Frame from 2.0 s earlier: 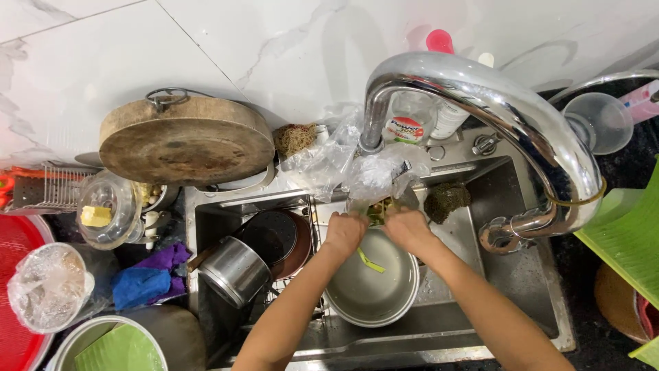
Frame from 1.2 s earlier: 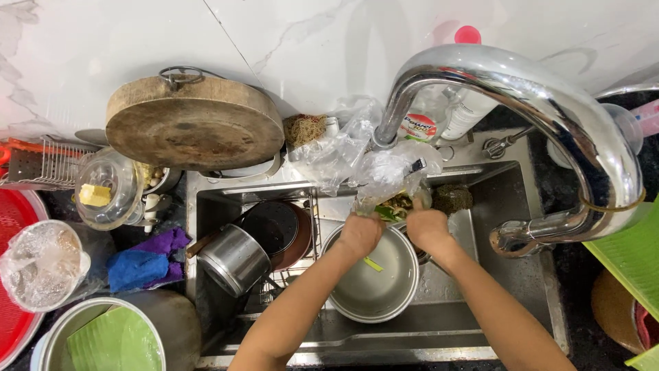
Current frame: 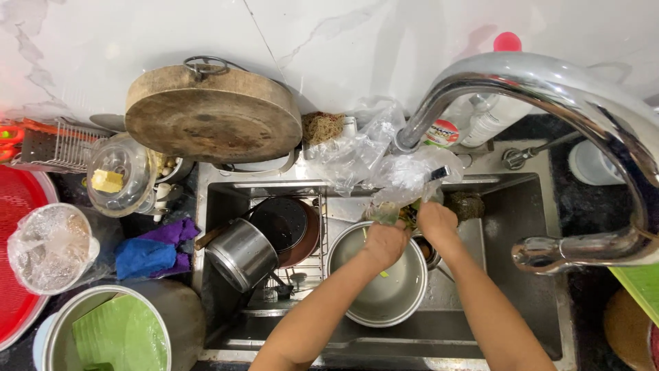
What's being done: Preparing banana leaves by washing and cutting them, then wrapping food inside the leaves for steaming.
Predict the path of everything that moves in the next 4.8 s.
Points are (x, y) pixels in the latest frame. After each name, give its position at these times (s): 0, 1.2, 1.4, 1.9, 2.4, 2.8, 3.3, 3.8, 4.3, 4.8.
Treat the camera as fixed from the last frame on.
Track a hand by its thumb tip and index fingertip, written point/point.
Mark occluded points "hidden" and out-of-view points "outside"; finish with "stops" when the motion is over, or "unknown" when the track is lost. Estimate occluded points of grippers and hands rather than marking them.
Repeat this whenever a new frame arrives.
olive-green banana leaf piece: hidden (413, 213) (412, 214) (409, 211) (402, 219) (380, 252) (362, 264) (374, 290) (378, 287) (378, 287)
pale husk strip: hidden hidden hidden hidden hidden (397, 226) (378, 238) (378, 238) (375, 234) (396, 225)
left hand: (397, 240)/(402, 236) (391, 236)/(396, 229) (391, 226)/(399, 204) (399, 213)/(389, 208) (388, 220)/(382, 205) (355, 244)/(369, 235) (343, 243)/(359, 243) (356, 278)/(359, 283) (376, 262)/(380, 256) (388, 242)/(388, 235)
right hand: (424, 208)/(424, 212) (430, 202)/(427, 202) (429, 209)/(424, 207) (425, 210)/(418, 197) (431, 196)/(431, 191) (417, 212)/(417, 202) (399, 241)/(400, 226) (398, 270)/(393, 258) (374, 251)/(383, 247) (398, 238)/(398, 234)

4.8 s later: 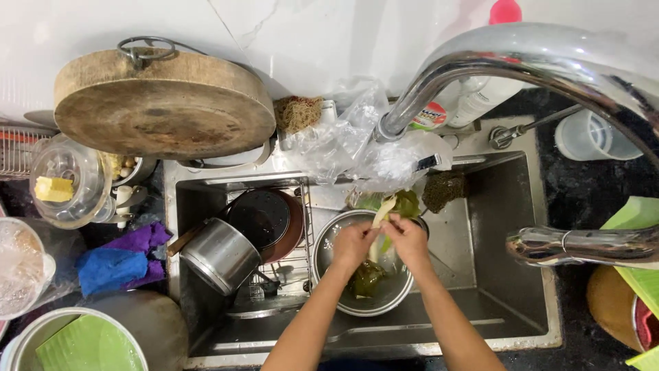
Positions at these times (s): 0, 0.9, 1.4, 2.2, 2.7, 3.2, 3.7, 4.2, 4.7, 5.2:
olive-green banana leaf piece: (368, 278) (368, 278) (368, 278) (368, 278) (365, 255) (385, 259) (357, 260) (369, 264) (371, 284) (359, 298)
pale husk strip: (382, 214) (391, 201) (377, 200) (380, 205) (380, 205) (380, 205) (380, 205) (380, 205) (380, 205) hidden
left hand: (374, 229)/(373, 222) (383, 193)/(376, 200) (384, 225)/(380, 223) (374, 233)/(375, 220) (348, 255)/(345, 253) (343, 248)/(346, 239) (353, 285)/(349, 279) (359, 267)/(366, 261) (365, 261)/(367, 266) (363, 271)/(368, 268)
right hand: (385, 224)/(384, 220) (403, 198)/(403, 189) (390, 189)/(399, 192) (399, 203)/(400, 200) (377, 254)/(379, 237) (394, 246)/(391, 255) (372, 270)/(372, 267) (398, 241)/(397, 235) (377, 261)/(372, 256) (386, 265)/(374, 256)

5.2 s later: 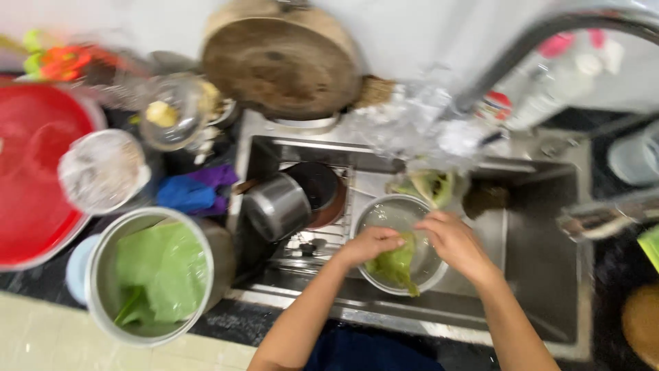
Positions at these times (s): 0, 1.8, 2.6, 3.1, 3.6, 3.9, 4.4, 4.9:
olive-green banana leaf piece: (395, 262) hidden (387, 252) (446, 245) (473, 257) (475, 255) (478, 272) (468, 268)
orange-handled scissors: (91, 56) (61, 25) (399, 230) (479, 300) (476, 310) (479, 306) (483, 295) (485, 290)
left hand: (400, 243)/(405, 243) (276, 238)/(286, 216) (392, 227)/(398, 232) (437, 230)/(443, 222) (468, 242)/(476, 215) (468, 241)/(472, 229) (481, 256)/(486, 253) (477, 248)/(480, 247)
right hand: (428, 234)/(418, 226) (46, 8)/outside (418, 270)/(429, 239) (472, 323)/(485, 295) (476, 342)/(474, 318) (480, 333)/(471, 314) (485, 315)/(481, 296) (484, 308)/(477, 297)

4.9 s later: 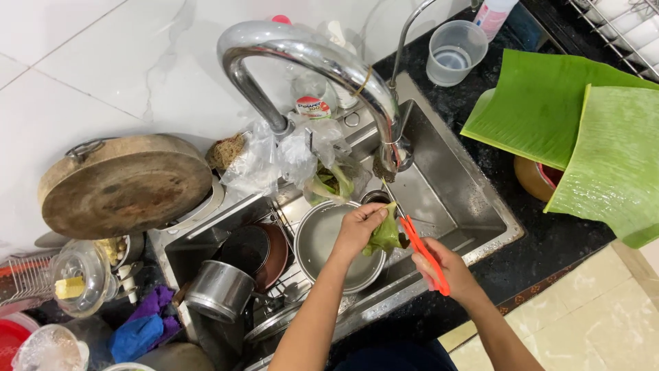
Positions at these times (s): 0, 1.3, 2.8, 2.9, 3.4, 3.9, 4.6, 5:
olive-green banana leaf piece: (384, 234) (365, 227) hidden (242, 299) (249, 270) (289, 231) (307, 248) (321, 245)
orange-handled scissors: (415, 239) (436, 243) outside outside stops
chrome gooseneck faucet: (319, 54) (319, 54) (319, 54) (319, 54) (319, 54) (356, 38) (302, 70) (302, 70)
left hand: (384, 212)/(389, 209) (358, 212)/(365, 206) (273, 281)/(279, 269) (219, 290)/(230, 272) (202, 255)/(216, 241) (261, 224)/(270, 213) (276, 238)/(288, 222) (315, 225)/(329, 210)
right hand: (415, 257)/(410, 251) (435, 253)/(437, 232) outside outside (284, 260)/(261, 279) (436, 149)/(425, 136) (294, 145)/(293, 140) (319, 226)/(324, 205)

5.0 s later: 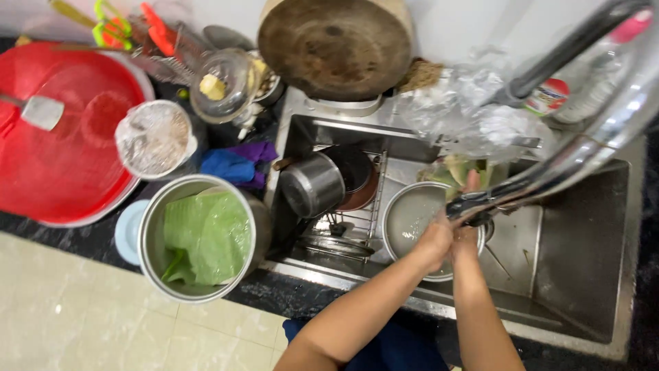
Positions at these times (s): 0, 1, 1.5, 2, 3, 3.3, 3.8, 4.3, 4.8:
olive-green banana leaf piece: (449, 228) (468, 242) (442, 236) (487, 220) (457, 242) (486, 250) (455, 240) (373, 301) (253, 294)
stack of green banana leaf sheets: (206, 237) (206, 237) (206, 237) (206, 237) (206, 237) (206, 237) (214, 244) (232, 239) (187, 244)
left hand: (445, 205)/(458, 201) (470, 222)/(457, 227) (459, 213)/(456, 206) (453, 239)/(452, 218) (468, 232)/(473, 225) (423, 252)/(428, 224) (219, 212)/(222, 205) (230, 203)/(226, 193) (181, 217)/(187, 212)
right hand: (451, 209)/(465, 194) (500, 218)/(485, 213) (457, 228)/(457, 230) (526, 190)/(554, 164) (486, 243)/(489, 233) (512, 241)/(517, 235) (473, 247)/(475, 238) (368, 251)/(370, 242) (222, 239)/(233, 205)

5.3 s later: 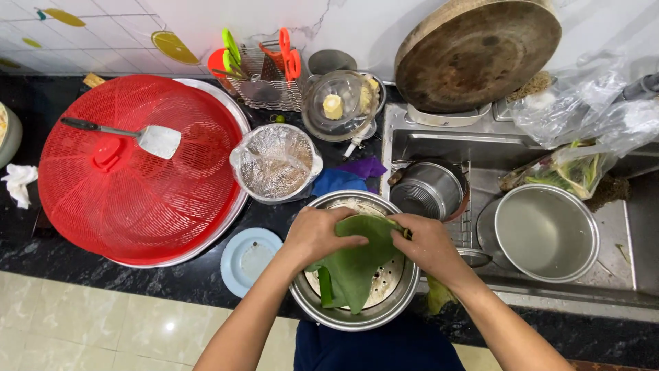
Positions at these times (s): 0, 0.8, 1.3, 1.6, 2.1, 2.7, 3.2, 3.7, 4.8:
left hand: (363, 242)/(355, 216) (359, 232)/(363, 222) (359, 232)/(362, 223) (364, 232)/(367, 223) (361, 231)/(365, 220) (360, 239)/(358, 227) (360, 247)/(355, 235) (355, 244)/(355, 231) (362, 233)/(360, 222)
right hand: (390, 232)/(382, 218) (384, 239)/(379, 211) (389, 228)/(384, 217) (381, 236)/(378, 216) (378, 244)/(367, 203) (379, 234)/(370, 206) (373, 233)/(367, 210) (379, 240)/(364, 216) (376, 242)/(370, 229)

